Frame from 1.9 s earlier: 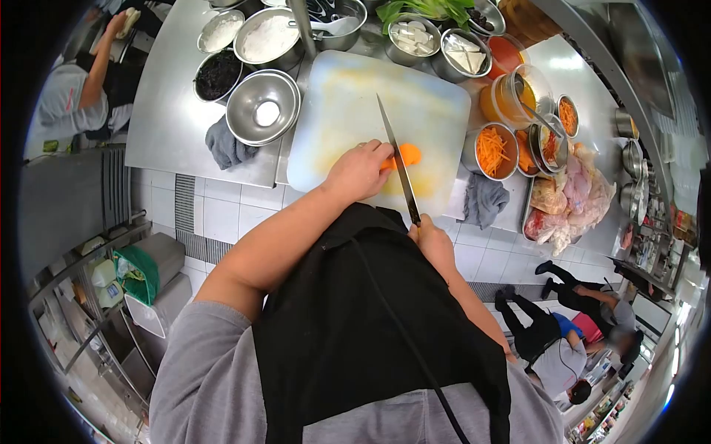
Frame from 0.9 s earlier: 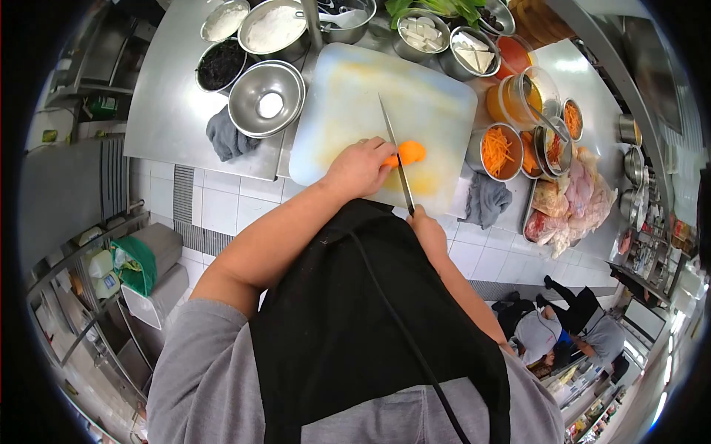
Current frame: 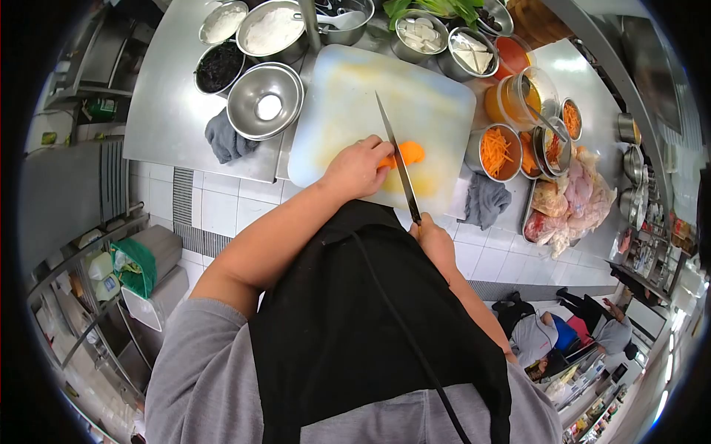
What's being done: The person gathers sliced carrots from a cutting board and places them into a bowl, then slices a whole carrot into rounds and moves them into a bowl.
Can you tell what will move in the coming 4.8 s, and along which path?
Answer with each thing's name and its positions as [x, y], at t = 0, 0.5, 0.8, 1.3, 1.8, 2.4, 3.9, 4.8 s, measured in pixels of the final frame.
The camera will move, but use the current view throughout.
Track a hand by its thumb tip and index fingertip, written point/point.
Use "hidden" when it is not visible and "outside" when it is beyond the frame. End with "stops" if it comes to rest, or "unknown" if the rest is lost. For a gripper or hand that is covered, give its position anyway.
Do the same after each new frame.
right hand: [414, 223]/[420, 226] [413, 224]/[420, 228] [405, 212]/[413, 215] [403, 217]/[411, 219] [411, 225]/[419, 228] [410, 224]/[417, 227] [405, 215]/[413, 219] [409, 229]/[418, 233]

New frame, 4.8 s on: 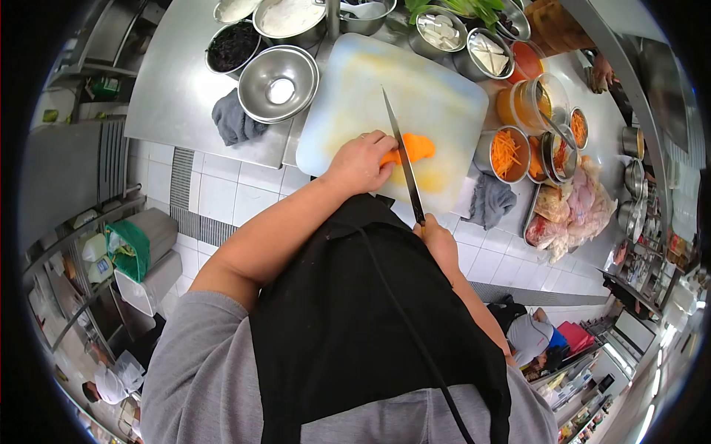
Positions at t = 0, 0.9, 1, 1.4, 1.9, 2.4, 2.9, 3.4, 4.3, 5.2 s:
large peeled carrot piece: [390, 157] [388, 157] [389, 157] [388, 157] [387, 158] [346, 154] [359, 149] [377, 154] stops
left hand: [388, 162]/[393, 145] [388, 161]/[391, 145] [388, 161]/[391, 144] [389, 162]/[392, 146] [388, 162]/[389, 146] [351, 160]/[349, 138] [363, 154]/[362, 135] [371, 143]/[375, 123] [380, 158]/[391, 140] [379, 158]/[389, 140]
right hand: [416, 224]/[424, 228] [415, 219]/[422, 223] [414, 219]/[421, 223] [413, 205]/[419, 209] [415, 217]/[423, 221] [413, 212]/[420, 213] [414, 215]/[421, 218] [416, 217]/[424, 221] [410, 227]/[418, 227] [407, 220]/[414, 223]

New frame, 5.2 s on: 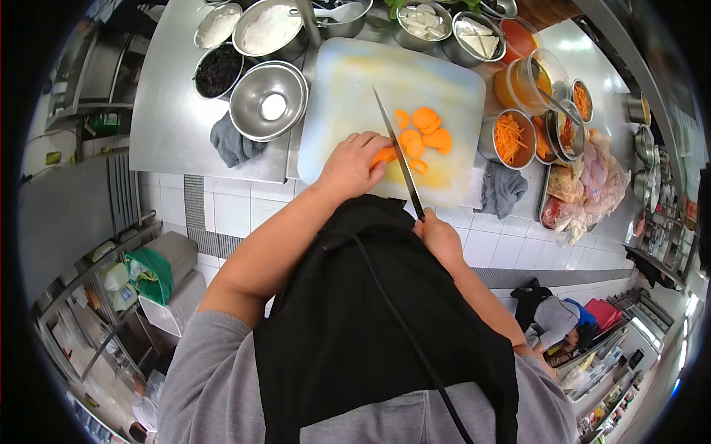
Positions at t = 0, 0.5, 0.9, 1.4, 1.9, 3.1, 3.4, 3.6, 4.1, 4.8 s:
kitchen knife with yellow handle: [402, 159] [401, 156] [402, 152] [400, 153] [397, 152] [396, 150] stops
right hand: [416, 219]/[425, 221] [417, 218]/[425, 216] [417, 210]/[424, 210] [414, 211]/[422, 212] [410, 204]/[418, 205] [411, 204]/[420, 205] [411, 210]/[421, 213] [407, 200]/[416, 202] stops

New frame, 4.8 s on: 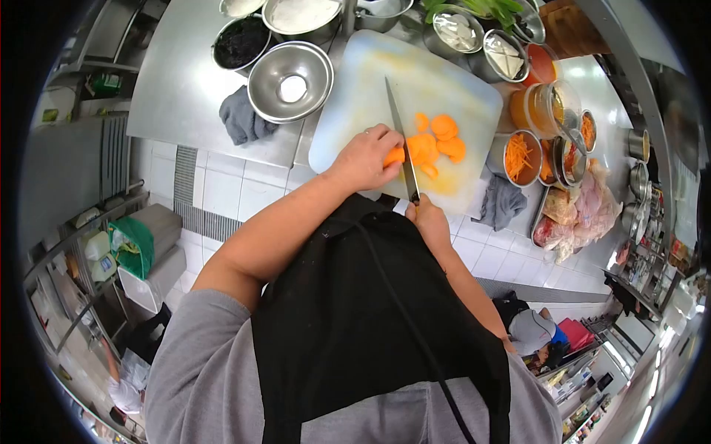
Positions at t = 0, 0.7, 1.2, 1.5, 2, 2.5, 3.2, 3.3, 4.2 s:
kitchen knife with yellow handle: [404, 148] [477, 136] [487, 141] stops
large peeled carrot piece: [393, 157] [377, 157] stops
handful of carrot rounds: [438, 139] [445, 139] [446, 147] [445, 146] [442, 140] [535, 186] [553, 154] stops
small handful of carrot rounds: hidden hidden hidden hidden [524, 167] [524, 167] [524, 167] [524, 167] [452, 148]
stacked steel bowls with garlic and chili: [572, 159] [572, 159] [575, 160] [573, 164] [584, 215] [570, 242] [556, 239] [556, 237] [548, 205]
left hand: [395, 160]/[398, 142] [438, 167]/[450, 125] [459, 164]/[464, 129] [462, 162]/[471, 138] [457, 146]/[463, 137] [558, 200]/[562, 190] [566, 183]/[575, 165] [572, 192]/[572, 179] [427, 157]/[454, 119]
right hand: [411, 202]/[418, 205] [482, 183]/[496, 174] [569, 171]/[558, 170] [564, 178]/[562, 173] [567, 228]/[569, 223] [551, 254]/[550, 248] [540, 253]/[540, 247] [541, 251]/[541, 244] [539, 218]/[531, 217]

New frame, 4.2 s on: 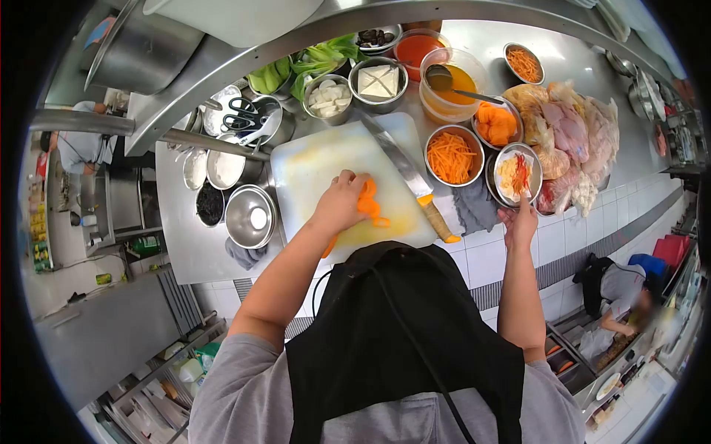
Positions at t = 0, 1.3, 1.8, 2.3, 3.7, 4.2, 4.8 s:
small handful of carrot rounds: [368, 202] [360, 206] [371, 196] [509, 135] [500, 129] [500, 129] hidden
leftover carrot slice: hidden hidden hidden hidden [360, 203] [367, 223] [516, 142]
stacked steel bowls with garlic and chili: [515, 175] [515, 178] [515, 178] [515, 178] [515, 178] [524, 184] [558, 181]
left hand: [367, 215]/[368, 171] [358, 214]/[357, 193] [371, 204]/[368, 185] [504, 150]/[503, 127] [359, 206]/[355, 201] [364, 220]/[359, 215] [519, 145]/[511, 139]
right hand: [522, 192]/[518, 194] [369, 211]/[366, 194] [374, 204]/[375, 189] [507, 149]/[510, 131] [529, 198]/[527, 204] [531, 202]/[528, 194] [562, 204]/[559, 195]

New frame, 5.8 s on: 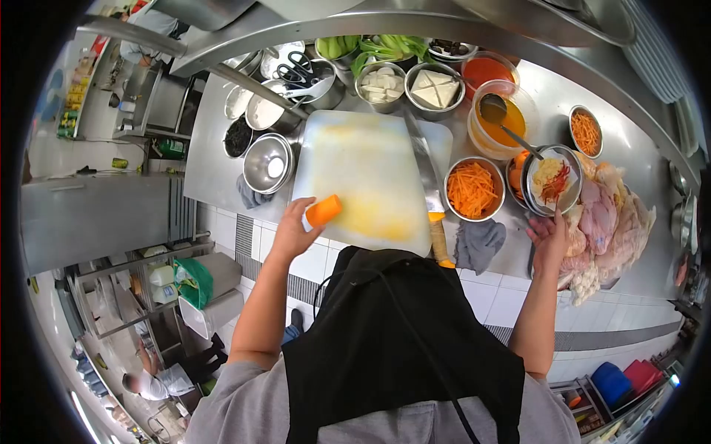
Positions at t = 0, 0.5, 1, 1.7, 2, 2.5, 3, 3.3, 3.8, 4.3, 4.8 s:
kitchen knife with yellow handle: [430, 183] [423, 186] [405, 197] [395, 203] [383, 202] [379, 206] [369, 217] [366, 230] [366, 233] [368, 231] [369, 223]
large peeled carrot piece: [323, 211] [331, 203] [349, 196] [347, 200] [343, 198] [346, 198] [347, 196] stops
left hand: [318, 222]/[310, 197] [336, 211]/[322, 167] [349, 219]/[345, 170] [350, 218]/[346, 181] [347, 219]/[333, 177] [353, 214]/[342, 174] [356, 208]/[348, 182] [357, 206]/[353, 185] [358, 206]/[349, 181] stops
right hand: [557, 207]/[551, 207] [429, 245]/[439, 225] [404, 254]/[419, 238] [406, 251]/[418, 243] [399, 251]/[410, 246] [395, 254]/[407, 250] [395, 275]/[406, 268] [396, 287]/[406, 278] [398, 294]/[409, 290] [403, 291]/[414, 288] [401, 277]/[411, 277]

